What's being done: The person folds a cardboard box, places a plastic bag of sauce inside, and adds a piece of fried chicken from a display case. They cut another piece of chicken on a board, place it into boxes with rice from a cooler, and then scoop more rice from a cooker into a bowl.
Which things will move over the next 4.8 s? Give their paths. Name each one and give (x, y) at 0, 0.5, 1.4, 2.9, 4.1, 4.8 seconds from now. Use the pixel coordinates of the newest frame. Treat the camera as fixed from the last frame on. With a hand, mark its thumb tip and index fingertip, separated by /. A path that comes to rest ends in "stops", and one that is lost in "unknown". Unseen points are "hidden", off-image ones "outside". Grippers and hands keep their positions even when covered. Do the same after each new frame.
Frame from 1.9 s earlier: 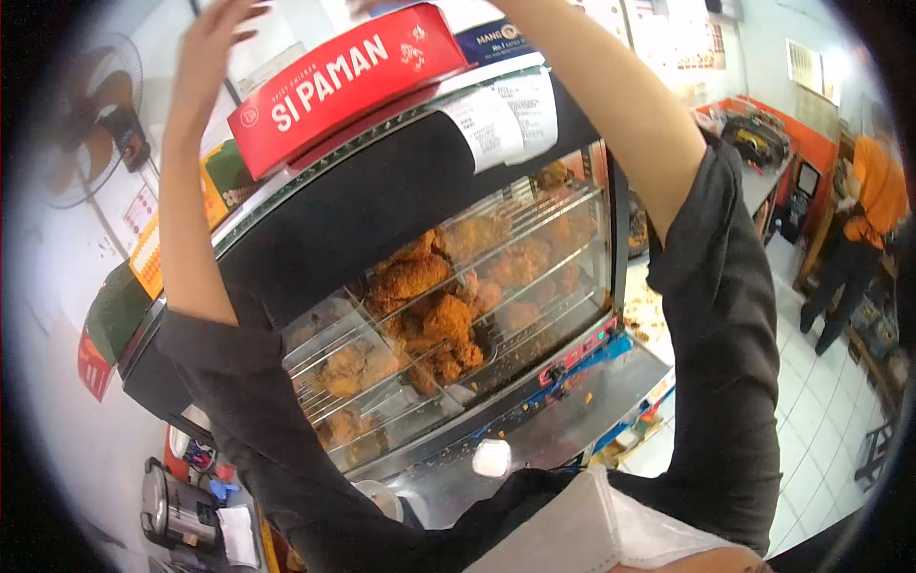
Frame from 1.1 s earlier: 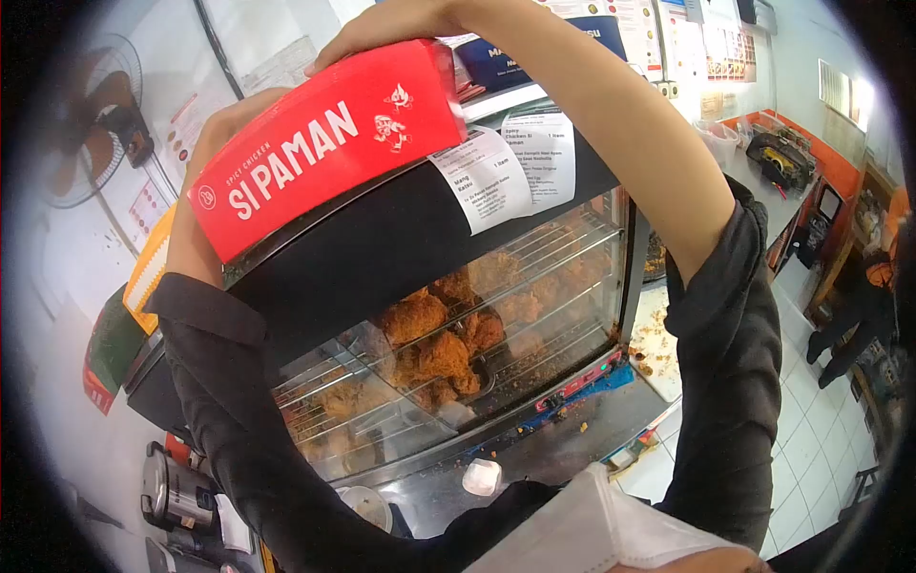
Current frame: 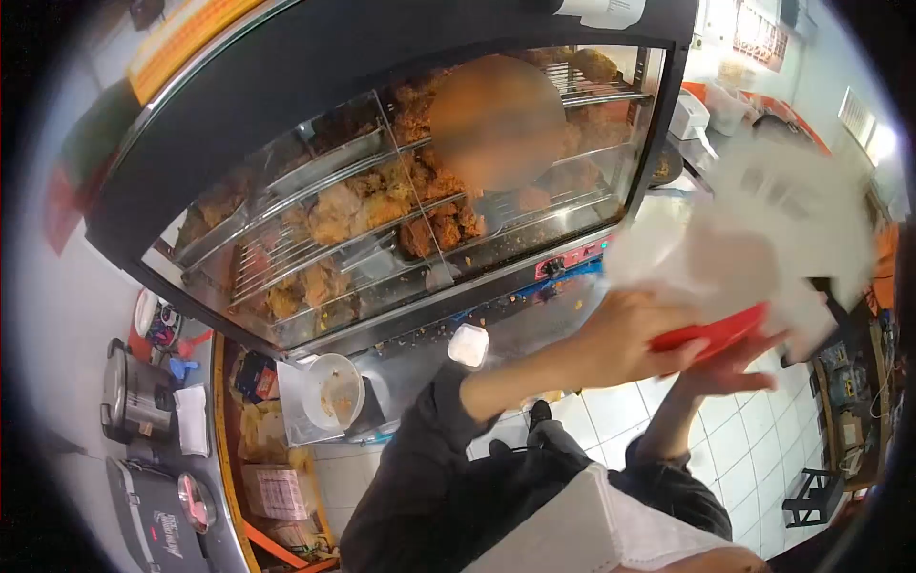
red cardboard takeaway box: (730, 269) (538, 447) (537, 399) (407, 438) (603, 289) (599, 301)
white wrapped packet: (468, 345) (468, 345) (468, 345) (462, 353) (591, 291) (651, 225)
left hand: (691, 331)/(697, 309) (519, 453)/(523, 457) (476, 398)/(465, 365) (384, 465)/(380, 452) (516, 298)/(490, 280) (581, 164)/(574, 135)
right hand: (780, 357)/(777, 273) (539, 453)/(541, 441) (580, 428)/(582, 401) (470, 338)/(445, 334) (591, 303)/(577, 287) (651, 172)/(650, 173)

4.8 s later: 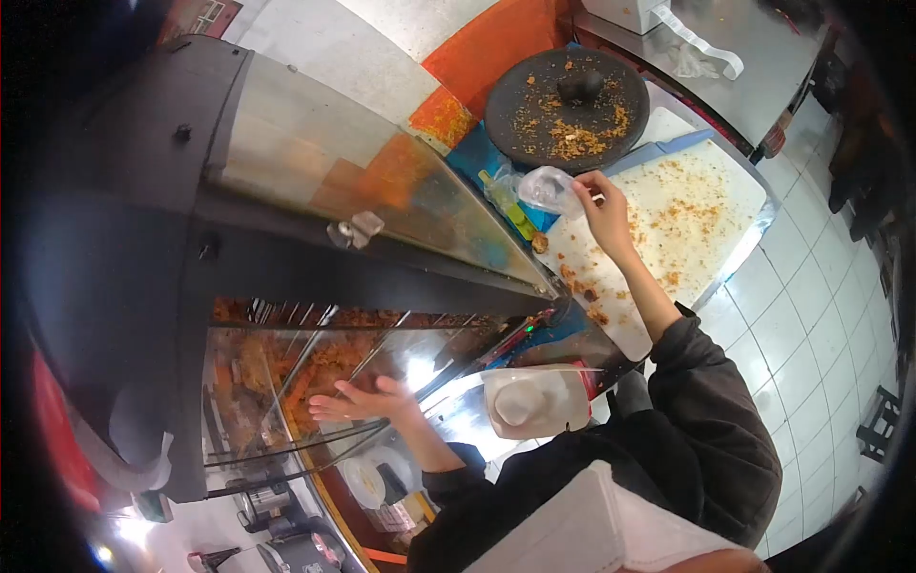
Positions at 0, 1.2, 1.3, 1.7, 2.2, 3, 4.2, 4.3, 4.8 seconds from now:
clear plastic bag: (550, 191) (496, 437) (496, 440) (516, 444) (517, 448) (521, 428) (561, 436) (563, 431) (553, 447)
sliding glass door: (336, 394) (296, 400) stops
left hand: (378, 376)/(333, 378) (475, 434)/(472, 445) (476, 436)/(472, 444) (481, 422)/(497, 418) (489, 430)/(505, 417) (505, 397)/(536, 384) (531, 431)/(529, 441) (548, 427)/(541, 429) (537, 423)/(526, 416)
right hand: (575, 184)/(577, 182) (555, 428)/(556, 447) (552, 426)/(550, 434) (554, 419)/(541, 416) (563, 414)/(546, 422) (552, 435)/(515, 425) (595, 396)/(605, 405) (594, 409)/(604, 414) (563, 456)/(554, 457)

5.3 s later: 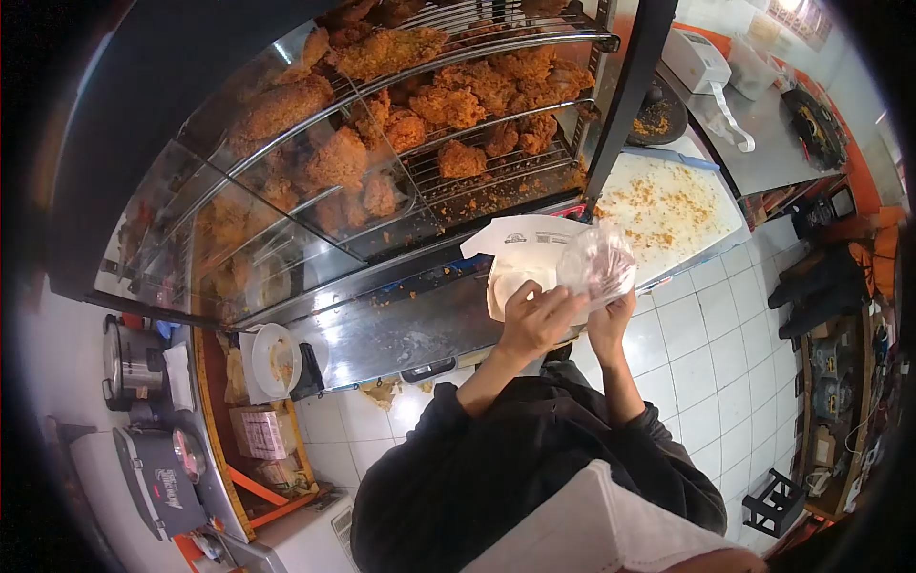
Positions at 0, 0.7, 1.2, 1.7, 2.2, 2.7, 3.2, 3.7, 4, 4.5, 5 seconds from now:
red cardboard takeaway box: (532, 268) (536, 278) (536, 281) (543, 274) (542, 268) (546, 275) (544, 275) (541, 281) (537, 281) (684, 239) (771, 151)
white wrapped packet: (512, 286) (512, 286) (512, 286) (512, 288) (519, 290) (525, 292) (525, 292) (522, 293) (518, 300) (665, 256) (756, 160)
clear plastic bag: (597, 265) (558, 71) (548, 86) (579, 282) (569, 280) (633, 159) (614, 138) (596, 119) (585, 109) stops
piece of fried chicken: hidden hidden (542, 94) (568, 261) (552, 283) (561, 285) (561, 285) (558, 287) (556, 284) (696, 250) (774, 164)
printed order receipt: outside outside outside outside outside outside outside outside (840, 166) (879, 222) (809, 223)
left hand: (574, 303)/(585, 299) (488, 327)/(490, 323) (497, 324)/(498, 320) (511, 304)/(507, 284) (540, 284)/(513, 265) (513, 285)/(502, 279) (501, 280)/(490, 279) (496, 285)/(492, 285) (502, 306)/(495, 286) (651, 240)/(628, 239) (747, 145)/(738, 145)
right hand: (577, 276)/(599, 240) (501, 75)/(512, 66) (510, 99)/(529, 64) (554, 289)/(574, 268) (556, 283)/(567, 270) (639, 156)/(643, 148) (687, 25)/(702, 4) unknown

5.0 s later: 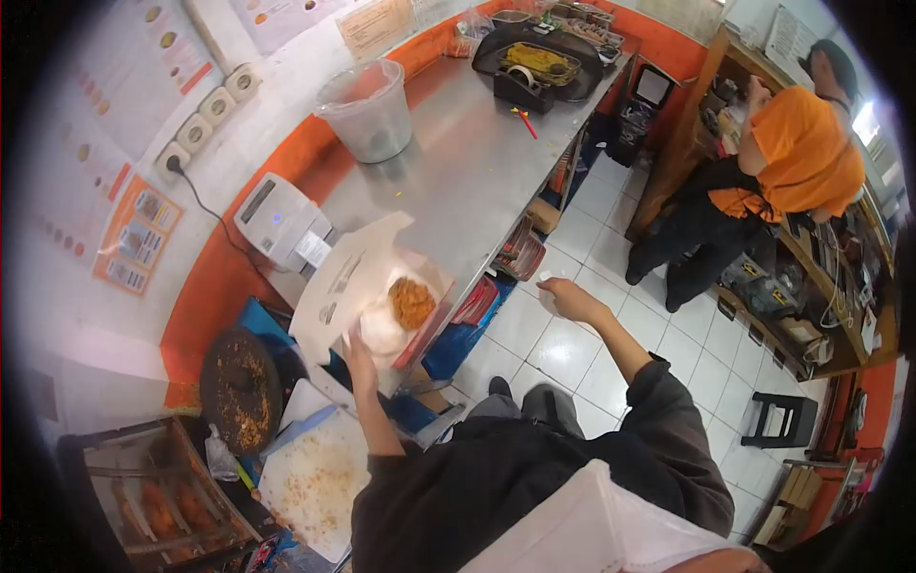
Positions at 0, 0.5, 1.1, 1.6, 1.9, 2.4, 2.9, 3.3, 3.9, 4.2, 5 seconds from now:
red cardboard takeaway box: (386, 301) (458, 141) (462, 108) stops
white wrapped packet: (381, 328) (446, 167) (469, 125) (469, 125) (469, 125) hidden hidden hidden hidden hidden hidden
piece of fried chicken: (411, 302) (472, 146) (480, 105) (480, 105) (480, 105) hidden hidden hidden hidden hidden hidden
printed order receipt: (550, 294) (486, 123) (502, 130) (502, 130) (502, 130) (502, 130) hidden hidden hidden hidden hidden
small bag of green sauce: hidden hidden hidden hidden (447, 74) (462, 111) hidden hidden hidden hidden hidden
left hand: (353, 327)/(358, 318) (423, 171)/(419, 172) (437, 175)/(433, 182) (431, 251)/(429, 261) (428, 257)/(427, 265) (478, 416)/(468, 419) outside outside unknown
right hand: (550, 289)/(534, 276) (509, 135)/(502, 125) (348, 97)/(341, 99) (337, 86)/(333, 90) (440, 76)/(432, 74) (470, 112)/(461, 94) (304, 236)/(293, 222) unknown

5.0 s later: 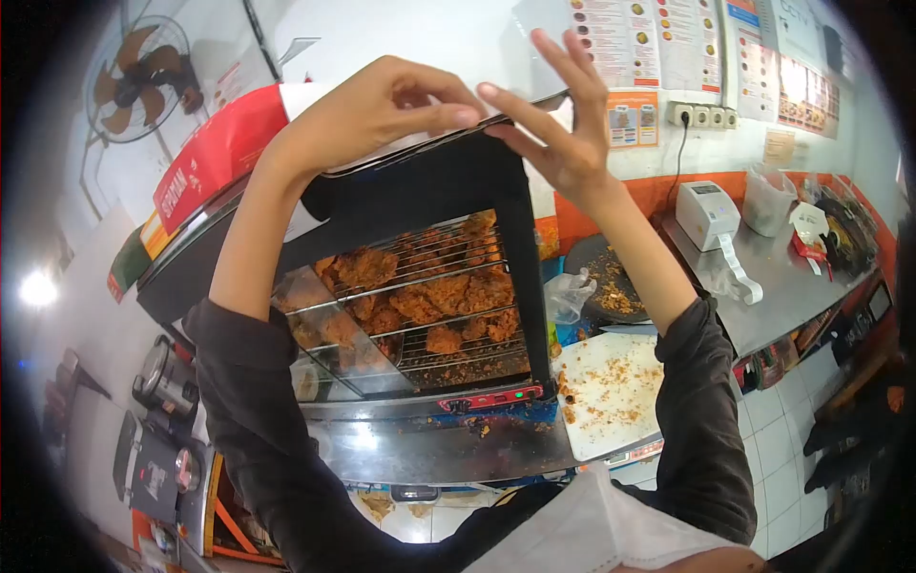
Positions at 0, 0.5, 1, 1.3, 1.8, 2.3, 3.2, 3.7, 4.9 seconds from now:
blue and orange cardboard box: (444, 126) (454, 58) (543, 176) (586, 248) (683, 460) (670, 539) (670, 500) (652, 498) (718, 443)
left hand: (478, 114)/(472, 109) (453, 46)/(448, 35) unknown

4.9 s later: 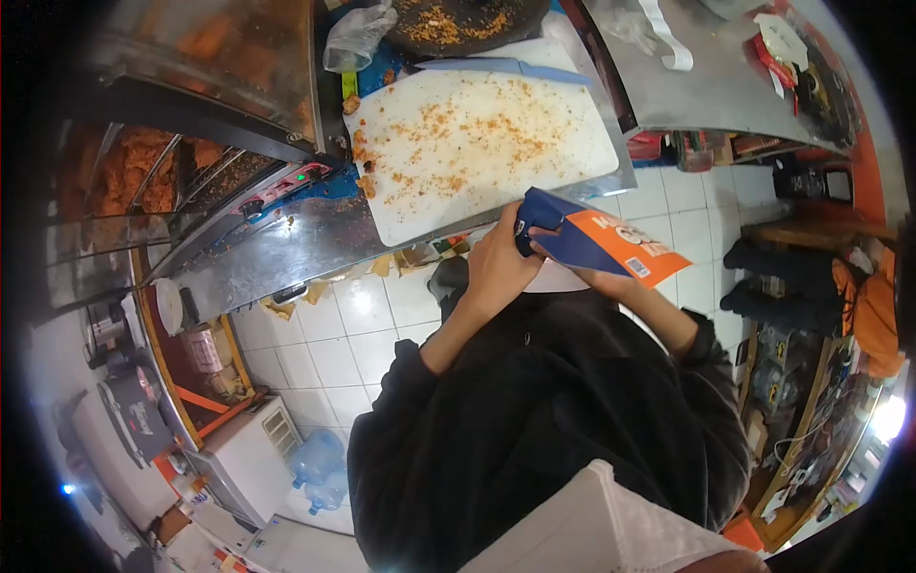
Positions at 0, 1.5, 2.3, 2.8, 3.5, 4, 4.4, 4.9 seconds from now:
blue and orange cardboard box: (587, 246) (703, 63) stops
blue and orange cardboard box: hidden hidden hidden (350, 451) (534, 445) (490, 398) (513, 362) (484, 319)

